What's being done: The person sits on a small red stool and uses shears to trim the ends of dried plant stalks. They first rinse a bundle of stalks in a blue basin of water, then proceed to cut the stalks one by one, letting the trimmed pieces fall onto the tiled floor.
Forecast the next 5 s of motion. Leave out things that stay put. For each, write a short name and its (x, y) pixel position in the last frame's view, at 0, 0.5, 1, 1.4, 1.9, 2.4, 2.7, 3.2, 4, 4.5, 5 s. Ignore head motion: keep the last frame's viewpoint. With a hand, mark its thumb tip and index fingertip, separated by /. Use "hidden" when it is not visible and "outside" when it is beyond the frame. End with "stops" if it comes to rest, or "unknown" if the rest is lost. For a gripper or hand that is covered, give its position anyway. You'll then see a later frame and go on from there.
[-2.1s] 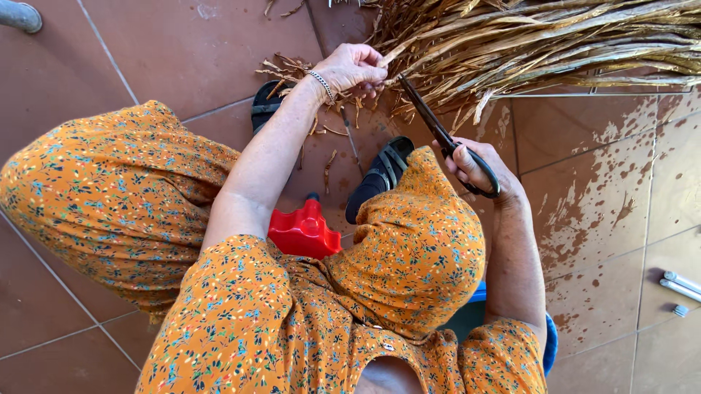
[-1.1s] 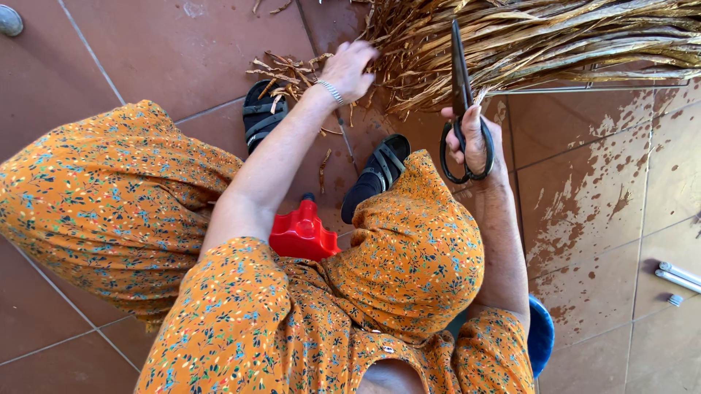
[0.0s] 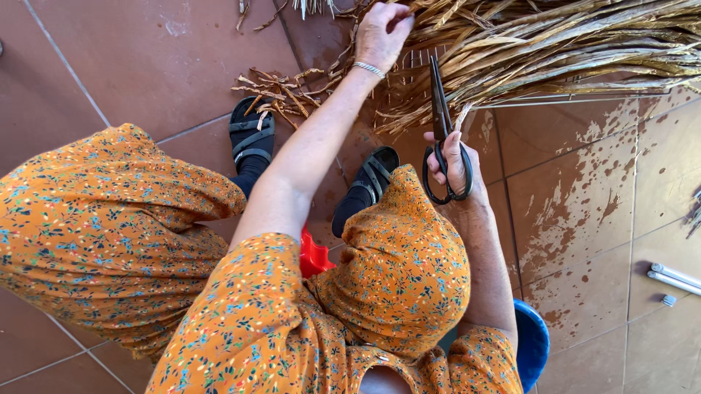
black metal shears: (444, 137) (443, 112) (447, 112) (444, 111) (453, 138) (451, 140) (449, 141) (412, 133) (435, 147) (433, 150) (415, 153)
left hand: (417, 16)/(412, 11) (396, 55)/(394, 52) (418, 55)/(417, 47) (421, 57)/(422, 64) (317, 86)/(314, 68) (400, 71)/(407, 38) (394, 70)/(393, 65) (357, 83)/(358, 92) (385, 84)/(407, 59) (384, 82)/(384, 75) (364, 78)/(366, 79)
right hand: (456, 134)/(427, 138) (453, 113)/(429, 113) (457, 113)/(430, 112) (446, 112)/(426, 116) (462, 131)/(435, 143) (460, 136)/(433, 147) (457, 140)/(432, 145) (414, 139)/(403, 137) (436, 148)/(421, 159) (436, 157)/(421, 158) (426, 166)/(408, 163)

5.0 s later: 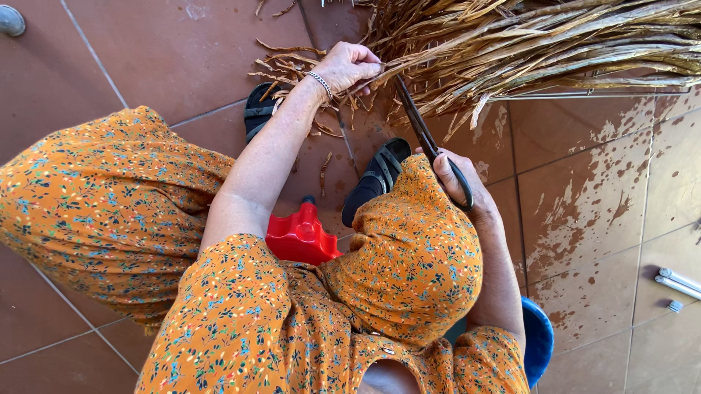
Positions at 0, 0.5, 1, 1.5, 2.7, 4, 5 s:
black metal shears: (428, 143) (429, 134) (425, 131) (404, 133) (447, 164) (405, 136) (434, 152)
left hand: (379, 68)/(381, 69) (378, 73)/(380, 77) (376, 85)/(375, 83) (359, 87)/(361, 87) (415, 111)/(410, 84) (359, 94)/(364, 92) (389, 86)/(400, 62)
right hand: (440, 156)/(421, 155) (435, 142)/(417, 144) (426, 142)/(412, 145) (407, 141)/(396, 148) (455, 166)/(433, 175) (412, 148)/(398, 148) (436, 165)/(422, 172)

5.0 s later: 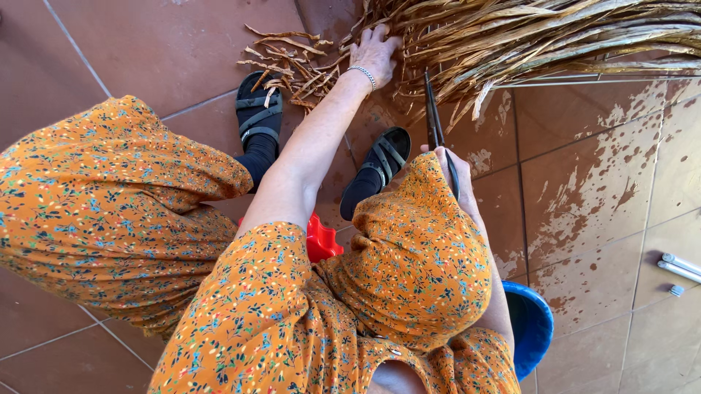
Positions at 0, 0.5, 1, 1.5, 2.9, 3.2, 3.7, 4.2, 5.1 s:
black metal shears: (437, 136) (407, 126) (421, 108) (439, 118) (443, 124) (439, 123) (436, 118) (435, 108) (416, 117)
left hand: (389, 65)/(401, 39) (365, 81)/(366, 86) (346, 90)/(350, 74) (414, 31)/(416, 13) (416, 41)/(418, 33) (406, 39)/(409, 37) (410, 35)/(407, 32) (414, 35)/(409, 44) (371, 63)/(367, 63)
right hand: (439, 150)/(424, 157) (417, 138)/(405, 140) (423, 118)/(408, 122) (440, 132)/(421, 131) (449, 137)/(425, 134) (447, 139)/(425, 129) (447, 136)/(422, 126) (448, 117)/(417, 115) (423, 128)/(406, 128)

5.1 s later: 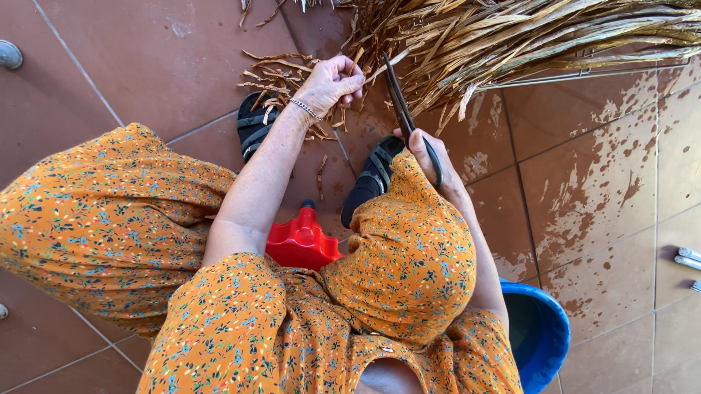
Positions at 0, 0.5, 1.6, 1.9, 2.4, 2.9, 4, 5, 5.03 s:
black metal shears: (407, 124) (440, 122) (464, 117) (499, 81) (443, 113) (423, 100) (378, 138) (460, 111) (460, 111)
left hand: (361, 77)/(358, 77) (340, 99)/(338, 86) (376, 53)/(377, 57) (381, 40)/(384, 55) (357, 43)/(362, 62) (349, 56)/(357, 71) (318, 111)/(312, 102) (379, 45)/(390, 8) (379, 45)/(390, 5)
right hand: (414, 133)/(399, 135) (442, 126)/(424, 133) (460, 129)/(451, 125) (511, 100)/(487, 101) (458, 94)/(425, 125) (437, 77)/(406, 111) (376, 140)/(375, 154) (459, 94)/(445, 123) (459, 94)/(446, 123)

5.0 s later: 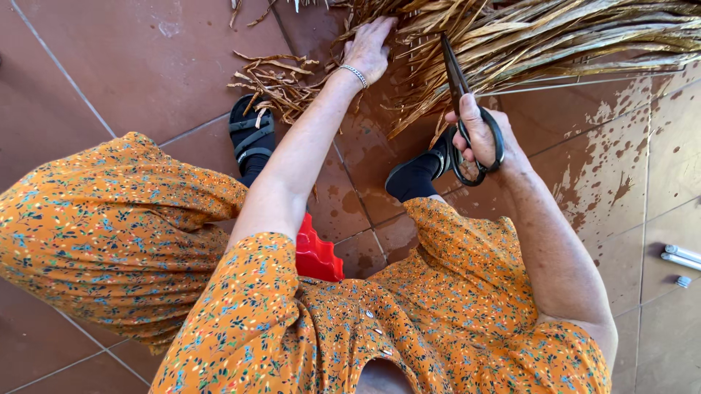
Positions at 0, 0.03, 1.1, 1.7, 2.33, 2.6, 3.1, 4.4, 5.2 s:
black metal shears: (466, 113) (466, 112) (412, 102) (546, 63) (548, 82) (534, 87) (516, 95) (396, 113) (484, 104)
bundle of dried brown stalks: (521, 37) (521, 37) (521, 37) (598, 1) (580, 11) (560, 16) (517, 36) stops
left hand: (385, 45)/(397, 9) (385, 45)/(396, 5) (357, 62)/(356, 67) outside outside (449, 55)/(477, 25) (348, 60)/(341, 45) (306, 84)/(303, 76) (384, 43)/(392, 20)
right hand: (466, 97)/(450, 124) (466, 97)/(450, 123) (415, 100)/(402, 120) (574, 50)/(514, 67) (568, 74)/(517, 82) (537, 88)/(508, 88) (514, 93)/(495, 101) (392, 121)/(388, 133) (490, 97)/(467, 114)

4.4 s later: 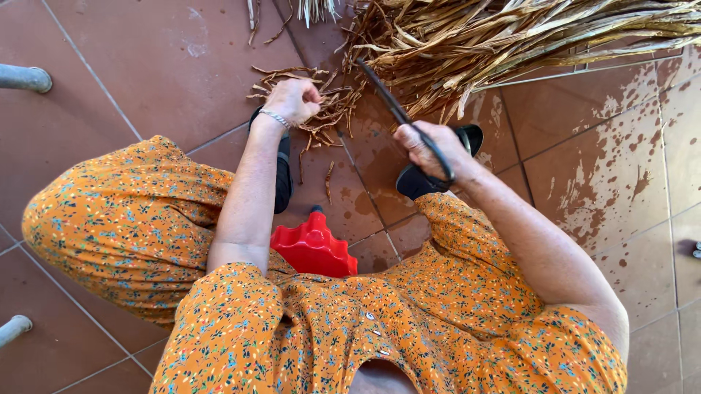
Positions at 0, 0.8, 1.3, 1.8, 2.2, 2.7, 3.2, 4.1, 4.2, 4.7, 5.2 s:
black metal shears: (406, 121) (491, 107) (478, 125) (445, 116) (462, 127) (416, 126) (469, 99) (481, 130) (467, 137) (428, 140) (425, 131)
left hand: (320, 102)/(317, 95) (391, 60)/(398, 39) (381, 66)/(389, 62) (380, 82)/(384, 90) (355, 97)/(350, 86) (352, 99)/(345, 88) (316, 96)/(315, 86) (370, 85)/(370, 76) (366, 84)/(370, 77) (361, 95)/(356, 78) (341, 113)/(339, 101)
right hand: (403, 129)/(399, 141) (495, 99)/(475, 119) (503, 118)/(457, 135) (451, 108)/(429, 130) (470, 127)/(447, 139) (414, 131)/(411, 148) (474, 92)/(450, 117) (491, 129)/(463, 140) (480, 138)/(454, 148) (429, 143)/(426, 153) (422, 133)/(422, 149)

